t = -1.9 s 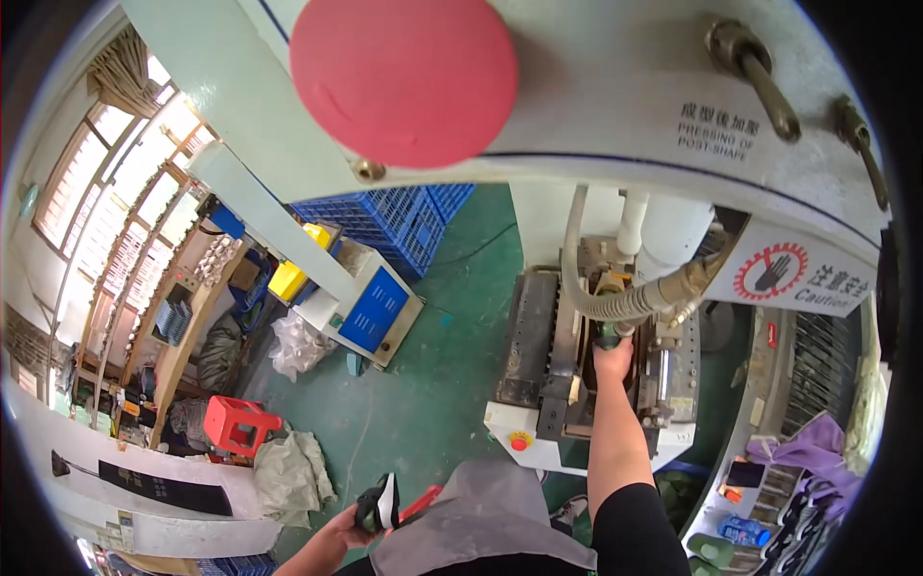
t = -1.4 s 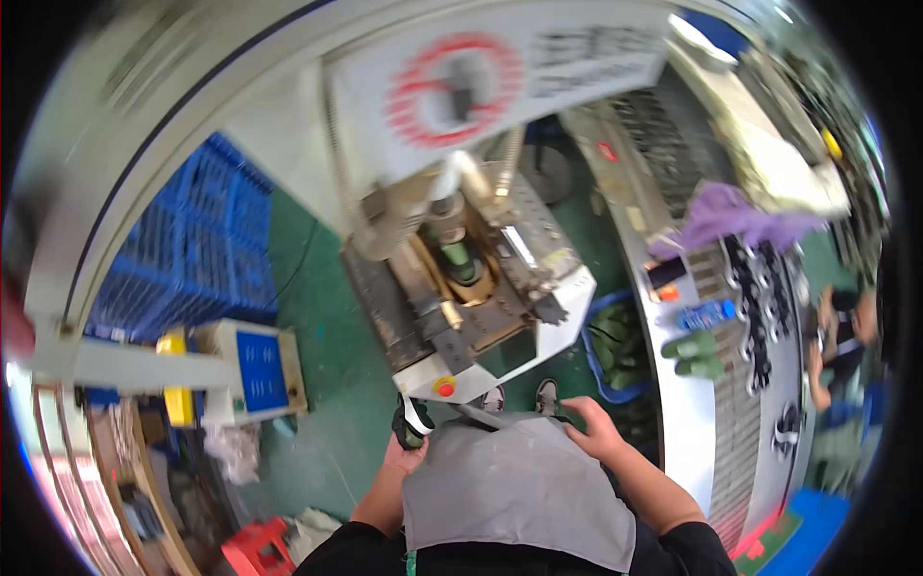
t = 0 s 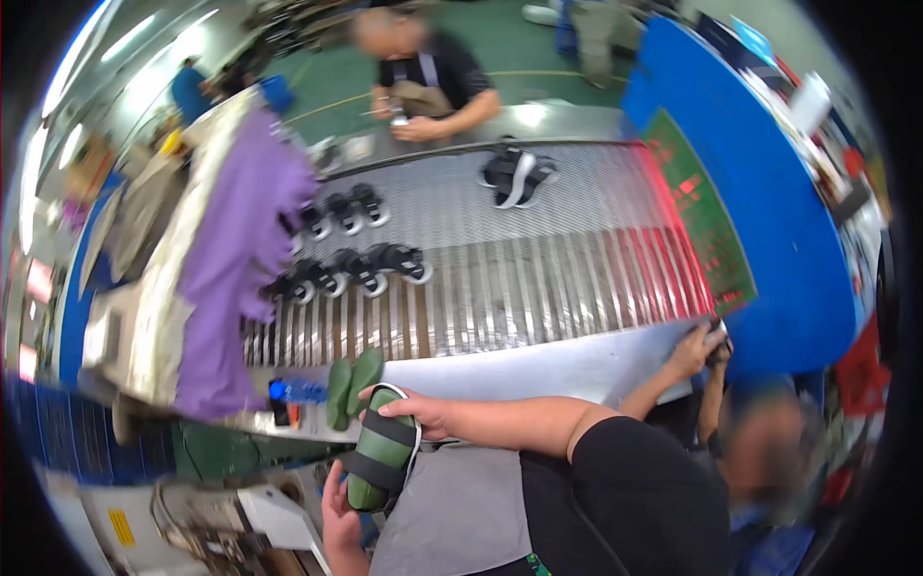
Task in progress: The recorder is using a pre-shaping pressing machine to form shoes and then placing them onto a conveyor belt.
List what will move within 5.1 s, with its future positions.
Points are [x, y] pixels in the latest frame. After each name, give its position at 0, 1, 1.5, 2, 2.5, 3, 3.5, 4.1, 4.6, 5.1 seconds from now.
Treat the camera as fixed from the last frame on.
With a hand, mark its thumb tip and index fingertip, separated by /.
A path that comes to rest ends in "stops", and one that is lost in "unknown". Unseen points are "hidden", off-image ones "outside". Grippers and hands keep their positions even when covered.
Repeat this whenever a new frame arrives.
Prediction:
black sandal with white sole: [385, 451] [502, 327] [598, 167] stops
green plastic shoe last: [379, 454] [386, 456] [394, 448] [390, 436] [391, 436] [396, 436] stops
left hand: [375, 504]/[355, 469] [385, 486]/[372, 475] [395, 482]/[380, 473] [382, 452]/[376, 449] [383, 455]/[376, 453] [390, 458]/[383, 455] [390, 460]/[386, 453] [395, 462]/[385, 457] stops
right hand: [380, 410]/[362, 397] [532, 287]/[535, 285] [529, 353]/[526, 361] [529, 382]/[528, 398] stops

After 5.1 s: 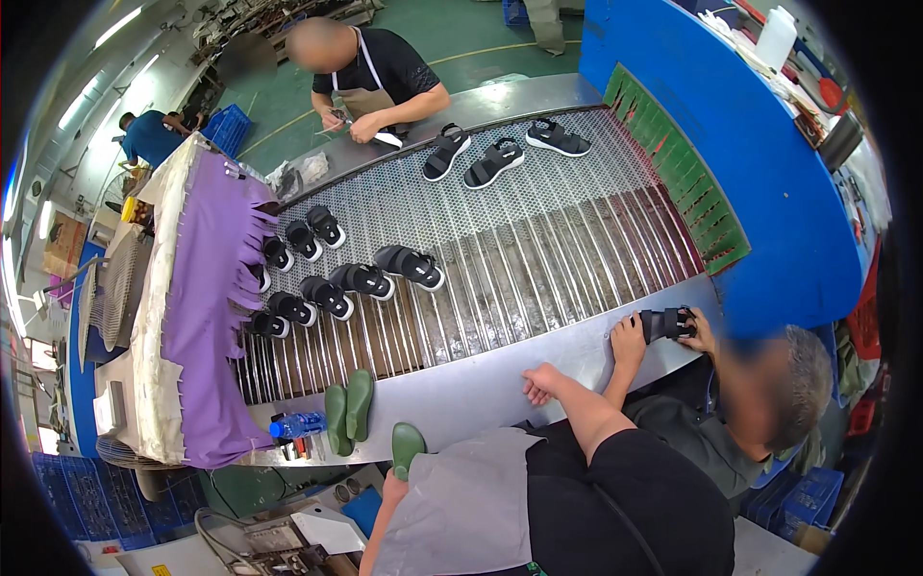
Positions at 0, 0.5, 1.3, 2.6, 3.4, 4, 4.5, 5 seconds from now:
green plastic shoe last: [407, 448] [407, 448] [410, 449] [429, 442] [431, 410] [428, 425] [371, 527] [356, 532]
black sandal with white sole: [665, 324] [665, 324] [551, 300] [467, 406] [439, 410] [441, 422] [389, 513] [376, 518]
left hand: [409, 475]/[397, 468] [407, 475]/[396, 467] [413, 476]/[398, 468] [422, 469]/[412, 446] [459, 449]/[463, 441] [396, 517]/[394, 509] [328, 549]/[335, 524] outside/[335, 566]
right hand: [526, 375]/[527, 392] [525, 375]/[528, 393] [534, 294]/[541, 295] [492, 395]/[488, 371] [454, 424]/[444, 389] [467, 436]/[464, 411] [407, 524]/[367, 498] [390, 541]/[365, 522]

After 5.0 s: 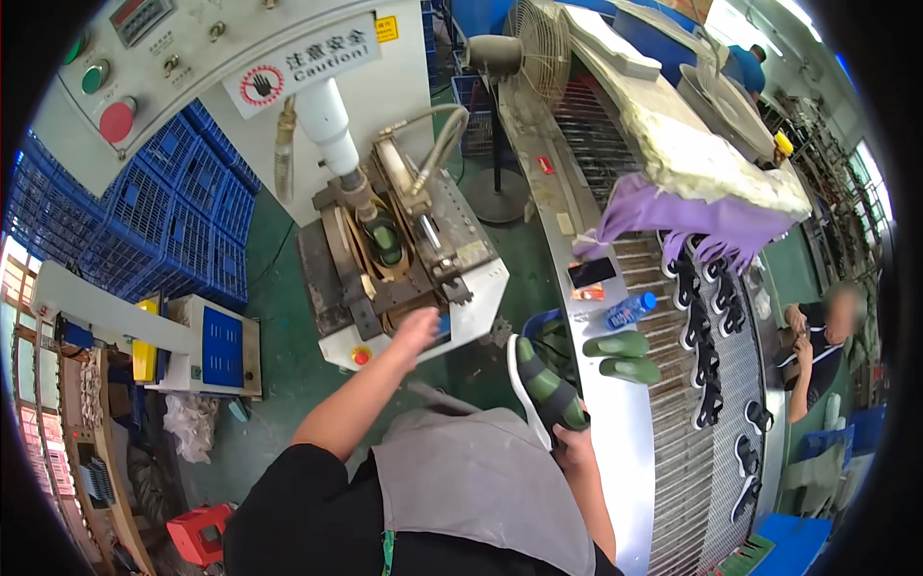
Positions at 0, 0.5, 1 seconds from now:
green plastic shoe last: [549, 386] [569, 455] [559, 413]
black sandal with white sole: [542, 395] [558, 457] [550, 417]
left hand: [435, 310]/[440, 315] [391, 245]/[369, 237] [385, 239]/[369, 249]
right hand: [556, 434]/[566, 400] [546, 493]/[568, 468] [550, 454]/[574, 426]

